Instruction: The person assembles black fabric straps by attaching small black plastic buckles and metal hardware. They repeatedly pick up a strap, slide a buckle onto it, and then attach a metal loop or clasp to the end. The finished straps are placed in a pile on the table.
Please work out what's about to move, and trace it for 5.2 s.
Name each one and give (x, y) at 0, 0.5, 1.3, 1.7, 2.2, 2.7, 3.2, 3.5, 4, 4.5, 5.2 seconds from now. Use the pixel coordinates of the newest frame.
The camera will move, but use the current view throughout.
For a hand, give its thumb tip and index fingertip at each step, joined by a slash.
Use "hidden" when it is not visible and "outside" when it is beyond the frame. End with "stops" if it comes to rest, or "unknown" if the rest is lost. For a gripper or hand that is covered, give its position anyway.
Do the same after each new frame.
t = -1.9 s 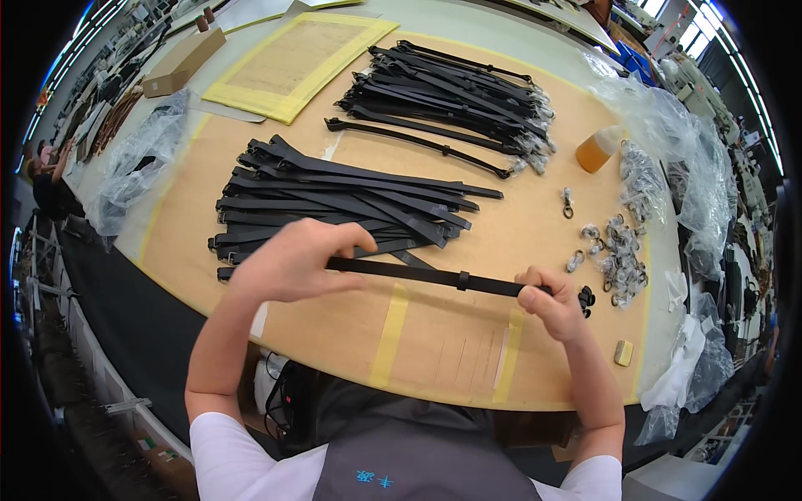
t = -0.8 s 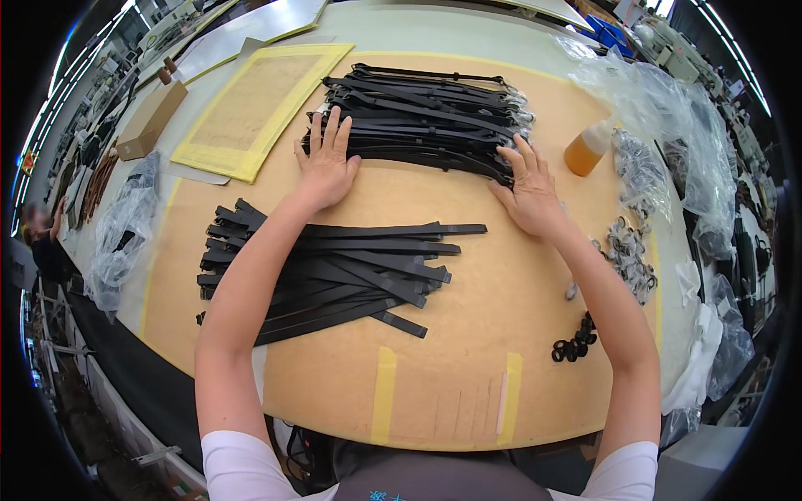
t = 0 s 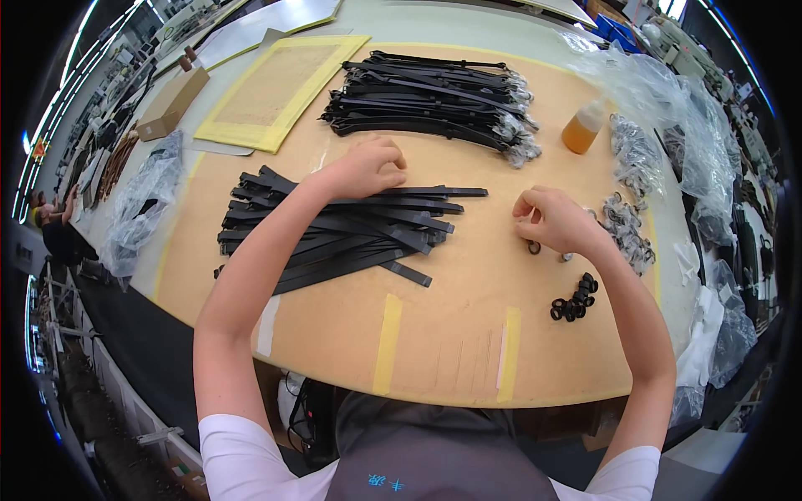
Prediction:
black strap with buckle: (373, 193) (369, 173) (369, 324) (383, 309) (378, 304) (382, 299) (379, 297) (379, 297) (378, 298) (381, 302) (377, 308)
small black loop: hidden hidden hidden (561, 303) (504, 275) (501, 277) (491, 286) (488, 288) (477, 294) (479, 310) hidden
plastic-wrapped metal clasp: (533, 240) (533, 240) (533, 240) (533, 240) (533, 240) (533, 240) (533, 240) (533, 240) (533, 240) (533, 240) (504, 259)
left hand: (398, 179)/(398, 163) (384, 174)/(384, 167) (463, 334)/(464, 313) (481, 311)/(477, 294) (471, 296)/(465, 277) (466, 297)/(461, 278) (462, 300)/(462, 285) (460, 301)/(462, 286) (461, 303)/(461, 290) (465, 321)/(469, 306) (471, 311)/(476, 293)
right hand: (521, 219)/(519, 207) (490, 151)/(489, 144) (502, 330)/(501, 320) (563, 306)/(559, 299) (516, 271)/(499, 261) (514, 272)/(495, 260) (504, 284)/(488, 270) (502, 291)/(485, 274) (493, 299)/(486, 276) (492, 321)/(485, 276) (511, 266)/(514, 244)

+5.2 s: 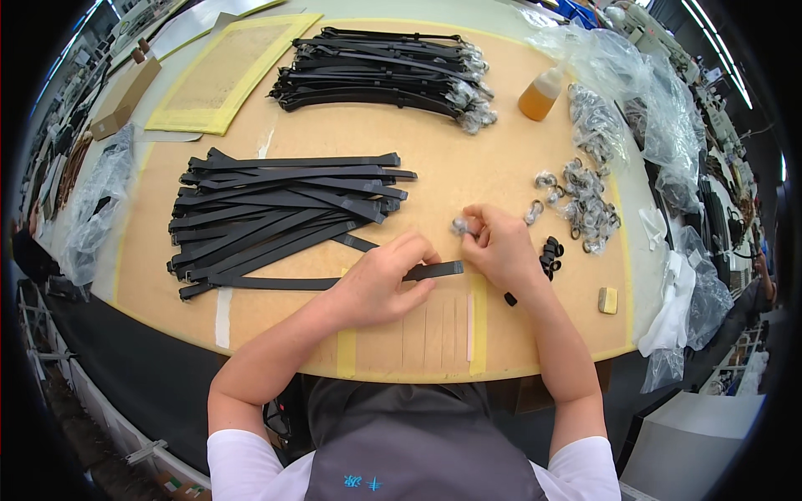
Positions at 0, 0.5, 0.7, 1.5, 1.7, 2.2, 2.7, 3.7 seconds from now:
plastic-wrapped metal clasp: (464, 227) (484, 233) (476, 240) (449, 263) (444, 264) (451, 267) (450, 275) (445, 299)
left hand: (432, 281)/(436, 261) (432, 273)/(430, 252) (429, 271)/(427, 250) (432, 279)/(433, 258) (429, 279)/(427, 258) (431, 280)/(435, 256) (431, 286)/(430, 266) (427, 304)/(430, 293)
right hand: (471, 233)/(472, 211) (491, 240)/(485, 220) (485, 240)/(485, 227) (454, 271)/(464, 251) (450, 269)/(453, 250) (462, 271)/(456, 249) (455, 275)/(452, 261) (443, 299)/(433, 293)

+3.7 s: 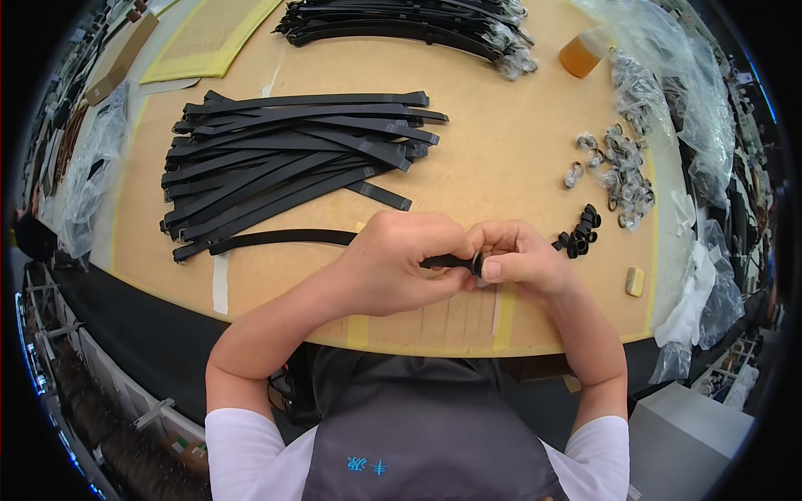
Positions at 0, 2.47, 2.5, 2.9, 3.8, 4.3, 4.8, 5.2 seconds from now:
black strap with buckle: (348, 238) (344, 250) (345, 247) (352, 248) (339, 251) (344, 255) (328, 261) (345, 263)
left hand: (456, 270)/(461, 258) (454, 277)/(464, 256) (456, 276)/(465, 256) (456, 275)/(463, 260) (467, 288)/(467, 269) (472, 297)/(468, 277) (472, 294)/(450, 286) (469, 283)/(440, 280)
right hand: (477, 268)/(464, 257) (473, 265)/(479, 267) (473, 265)/(478, 268) (468, 271)/(464, 271) (475, 271)/(496, 283) (475, 281)/(494, 298) (480, 291)/(476, 283) (477, 285)/(469, 278)

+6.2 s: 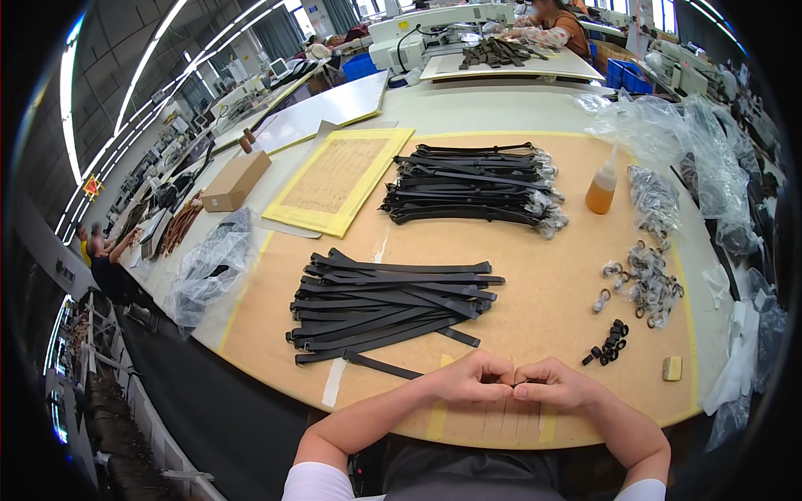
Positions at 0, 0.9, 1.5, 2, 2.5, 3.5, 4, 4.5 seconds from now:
black strap with buckle: (432, 380) (434, 377) (437, 378) (436, 377) (434, 377) (459, 221) stops
left hand: (510, 393)/(497, 395) (498, 386)/(496, 389) (499, 388)/(499, 390) (499, 382)/(496, 385) (502, 385)/(501, 384) (432, 235)/(436, 216) (439, 299)/(441, 289) (419, 276)/(431, 264)
right hand: (515, 392)/(521, 401) (511, 390)/(518, 398) (511, 387)/(514, 396) (515, 387)/(519, 391) (510, 387)/(518, 393) (541, 233)/(541, 224) (512, 295)/(515, 298) (495, 281)/(494, 273)

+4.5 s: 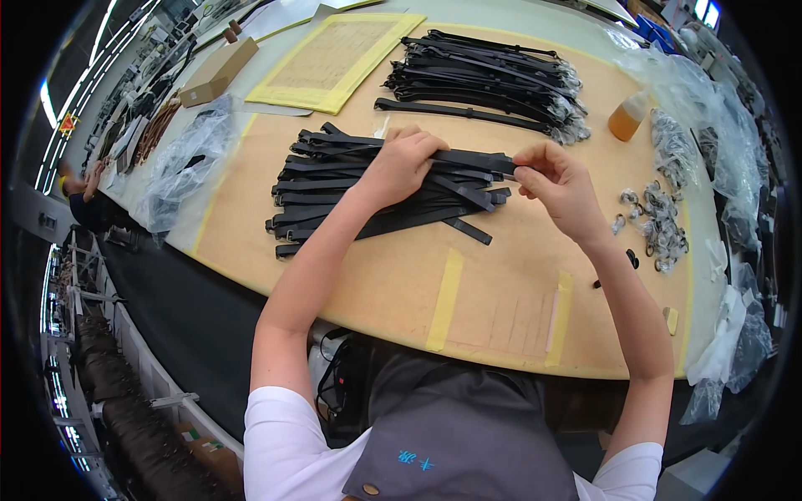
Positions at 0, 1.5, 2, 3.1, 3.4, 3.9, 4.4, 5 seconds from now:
black strap with buckle: (420, 153) (434, 253) (434, 246) (438, 247) (438, 248) (435, 247) (440, 253) (427, 247)
small black loop: hidden (630, 251) (555, 236) (552, 238) (546, 237) (536, 242) hidden hidden
plastic-wrapped metal clasp: (618, 224) (618, 224) (618, 224) (618, 224) (618, 224) (618, 224) (616, 225) (556, 246)
left hand: (427, 157)/(443, 144) (519, 274)/(518, 258) (517, 253)/(515, 235) (517, 260)/(519, 243) (519, 264)/(522, 246) (517, 255)/(518, 237) (521, 272)/(526, 252) (517, 247)/(516, 229)
right hand: (522, 172)/(520, 163) (636, 250)/(633, 241) (566, 229)/(552, 226) (558, 235)/(546, 226) (555, 235)/(543, 224) (545, 243)/(544, 242) (614, 216)/(624, 221) (563, 238)/(555, 233)

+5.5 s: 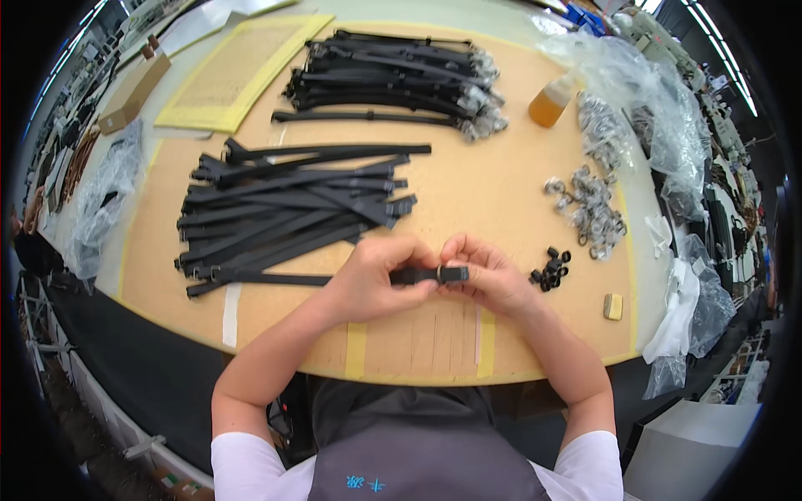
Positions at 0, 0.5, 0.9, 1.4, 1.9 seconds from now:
right hand: (455, 263)/(443, 256) (580, 211)/(606, 164) unknown

